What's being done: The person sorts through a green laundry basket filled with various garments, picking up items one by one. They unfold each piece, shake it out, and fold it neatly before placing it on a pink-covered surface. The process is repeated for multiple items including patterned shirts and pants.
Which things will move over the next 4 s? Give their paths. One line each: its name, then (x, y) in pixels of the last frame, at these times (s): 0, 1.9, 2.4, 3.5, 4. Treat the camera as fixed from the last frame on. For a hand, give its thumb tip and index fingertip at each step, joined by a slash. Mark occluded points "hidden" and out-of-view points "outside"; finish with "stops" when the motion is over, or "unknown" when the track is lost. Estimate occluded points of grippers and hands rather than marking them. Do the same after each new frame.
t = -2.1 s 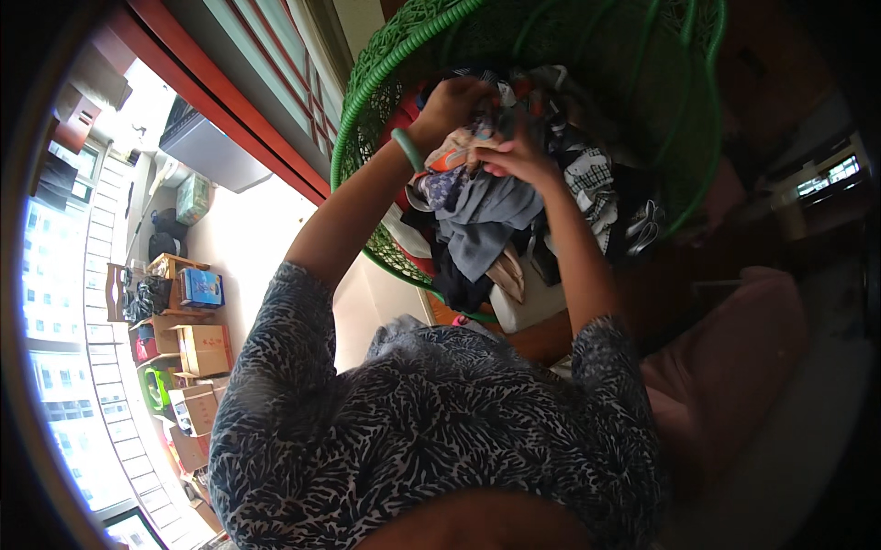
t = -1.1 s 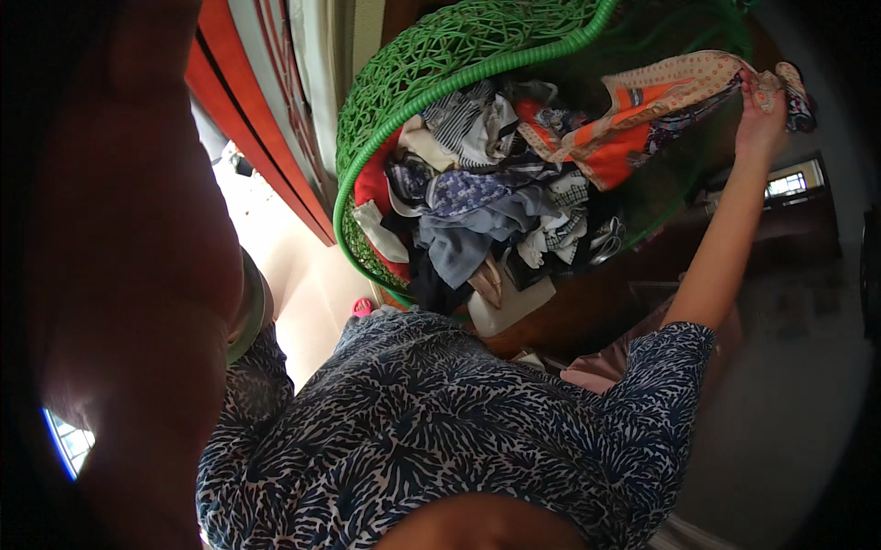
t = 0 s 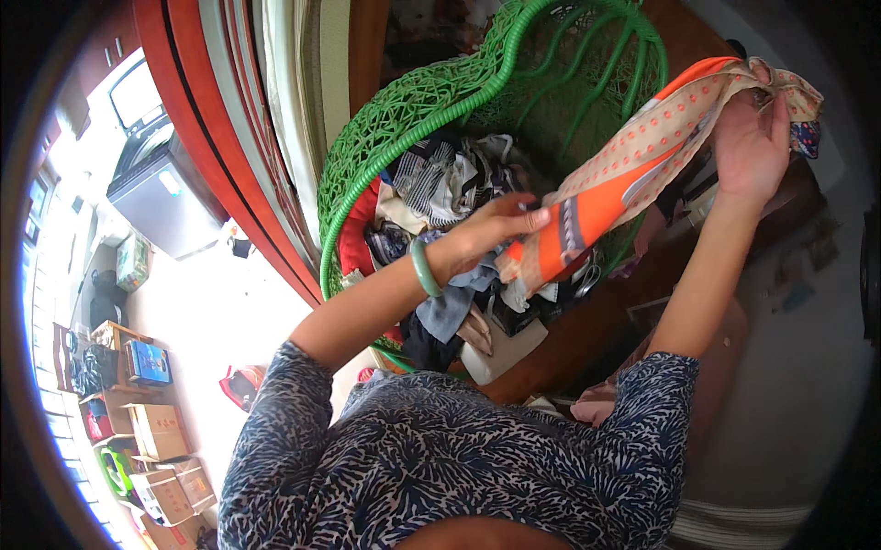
orange patterned silk scarf: (633, 168) (486, 227) (407, 268) (380, 273) (401, 303)
left hand: (552, 212)/(538, 203) (298, 255)/(306, 249) (268, 241)/(285, 231) (376, 258)/(387, 253) (404, 292)/(390, 278)
right hand: (784, 107)/(767, 71) (736, 35)/(730, 22) (491, 118)/(488, 126) (393, 277)/(388, 251) (422, 261)/(416, 253)

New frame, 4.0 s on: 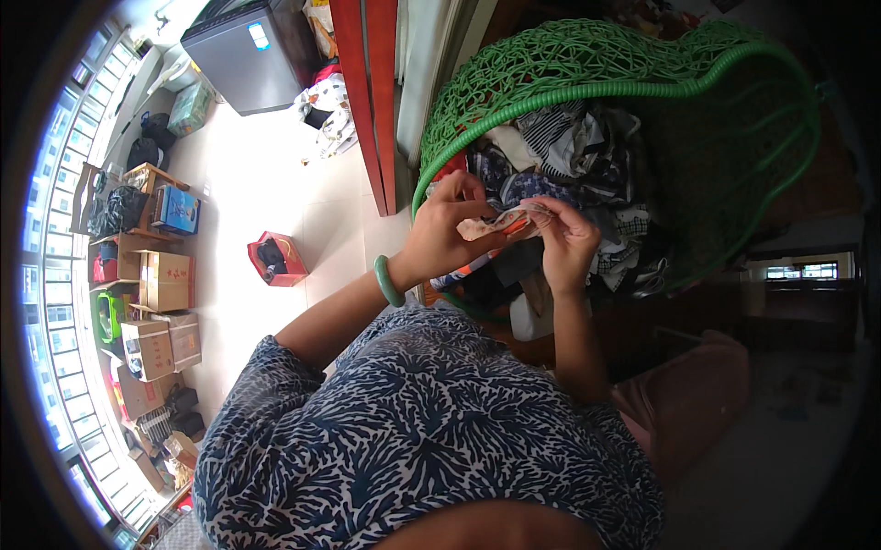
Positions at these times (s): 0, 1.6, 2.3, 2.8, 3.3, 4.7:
orange patterned silk scarf: (493, 241) (544, 128) (547, 250) (477, 197) (520, 142) (561, 309)
left hand: (500, 231)/(493, 212) outside (445, 190)/(470, 200) (435, 106)/(438, 90) (426, 67)/(434, 40) (549, 257)/(559, 284)
right hand: (531, 209)/(529, 199) (706, 148)/(689, 127) (617, 280)/(587, 261) (590, 195)/(564, 189) (624, 164)/(624, 139) (594, 335)/(582, 320)

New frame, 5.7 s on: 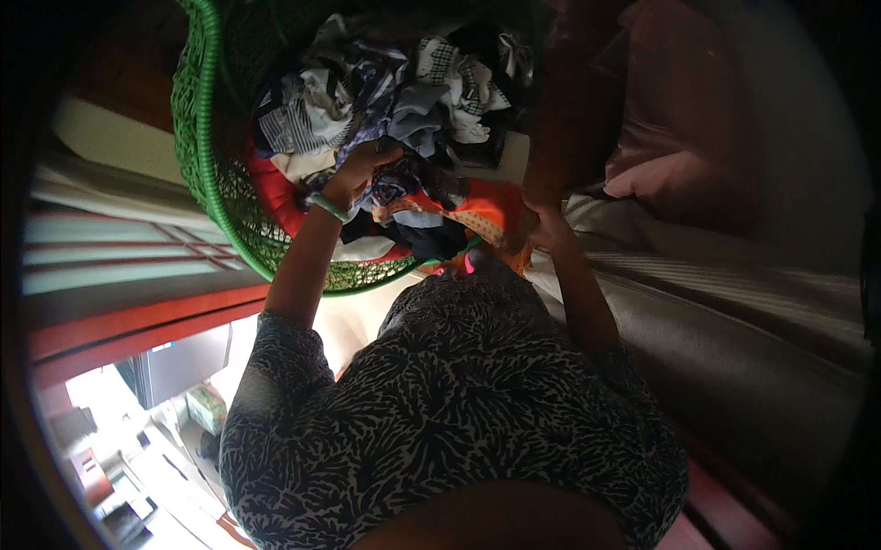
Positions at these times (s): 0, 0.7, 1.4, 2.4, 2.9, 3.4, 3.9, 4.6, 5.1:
orange patterned silk scarf: (447, 203) (625, 105) (721, 134) (761, 127) (717, 141) (712, 126) (760, 125) (745, 129) (728, 135)
left hand: (400, 148)/(404, 151) (516, 18)/(554, 9) (677, 41)/(697, 51) (739, 84)/(744, 77) (689, 101)/(695, 96) (693, 81)/(697, 86) (778, 97)/(781, 102) (718, 78)/(722, 82) (717, 88)/(717, 92)
right hand: (533, 187)/(515, 184) (732, 165)/(725, 158) (756, 208)/(760, 200) (762, 188)/(767, 190) (712, 173)/(720, 182) (700, 156)/(707, 170) (770, 175)/(770, 176) (734, 153)/(745, 155) (717, 168)/(727, 171)

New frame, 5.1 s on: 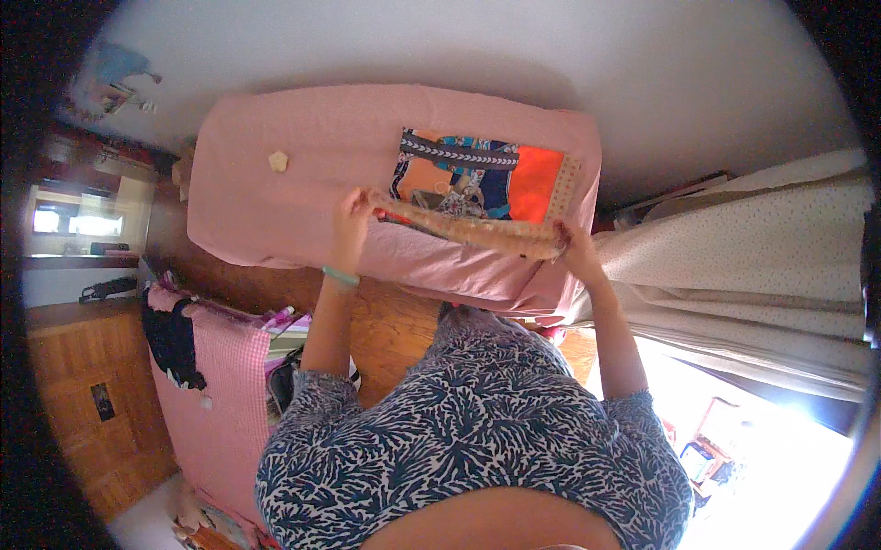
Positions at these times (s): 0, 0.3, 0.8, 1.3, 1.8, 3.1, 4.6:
orange patterned silk scarf: (479, 192) (481, 182) (470, 176) (428, 171) (434, 168) (459, 173) (452, 158)
left hand: (373, 197)/(376, 191) (405, 140)/(400, 128) (505, 203)/(516, 182) (410, 171)/(442, 160) (426, 187)/(418, 175) (395, 186)/(367, 167) (464, 196)/(463, 175)
right hand: (557, 239)/(556, 216) (570, 182)/(581, 158) (557, 173)/(561, 151) (448, 137)/(442, 142) (494, 159)/(500, 134) (530, 228)/(542, 203) (502, 193)/(515, 179)

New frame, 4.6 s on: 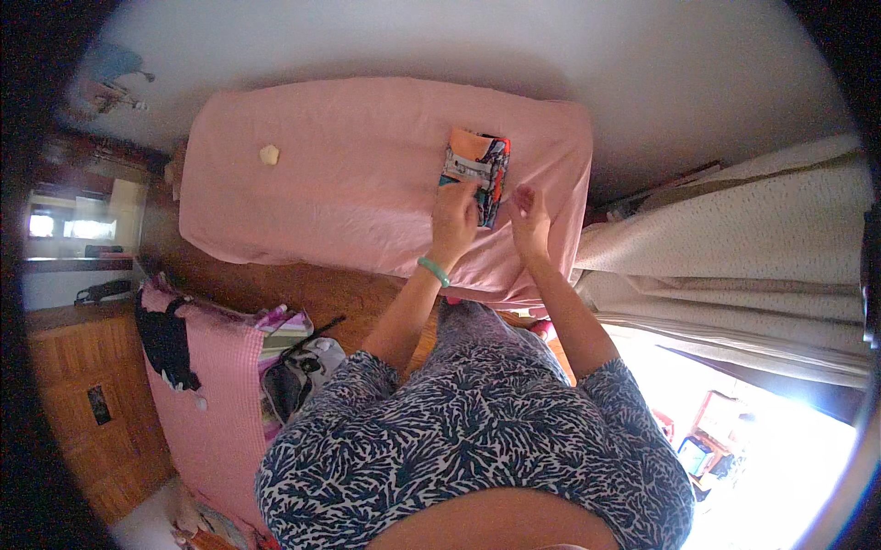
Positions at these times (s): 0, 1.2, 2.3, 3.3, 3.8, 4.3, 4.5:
orange patterned silk scarf: (475, 173) (397, 152) hidden hidden (636, 449) stops
purple patterned scarf with black border: hidden hidden (578, 532) (643, 429) (648, 430) (636, 436) (643, 443)
left hand: (473, 204)/(472, 183) (404, 167)/(380, 137) (600, 367)/(604, 372) (661, 415)/(657, 426) (647, 431)/(659, 419) (621, 422)/(622, 418) (644, 412)/(642, 407)
right hand: (510, 201)/(523, 187) (479, 208)/(479, 195) (560, 530)/(560, 534) (640, 463)/(639, 457) (663, 421)/(662, 414) (649, 443)/(654, 437) (662, 454)/(664, 450)

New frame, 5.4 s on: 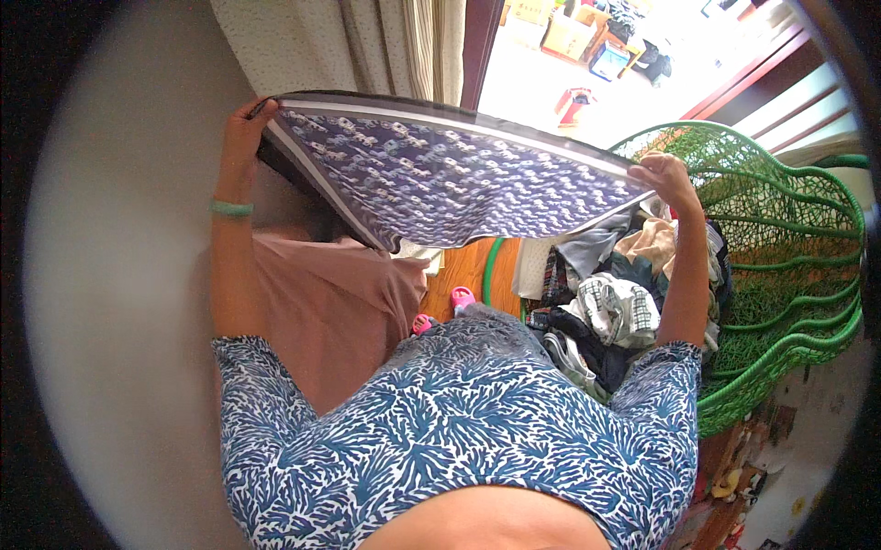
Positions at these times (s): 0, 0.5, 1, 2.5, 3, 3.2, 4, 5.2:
purple patterned scarf with black border: (447, 172) (471, 177) (466, 217) (408, 153) (363, 193) (364, 111) (403, 246) (290, 96)
left hand: (276, 106)/(277, 104) (304, 103)/(318, 107) (450, 151)/(450, 128) (245, 137)/(252, 123) (133, 162)/(155, 159) (178, 52)/(202, 47) (309, 224)/(326, 211) (178, 131)/(162, 107)
right hand: (631, 170)/(640, 174) (626, 121)/(624, 120) (484, 143)/(483, 135) (581, 32)/(576, 19) (588, 21)/(574, 8) (475, 75)/(472, 64) (414, 261)/(389, 223) outside

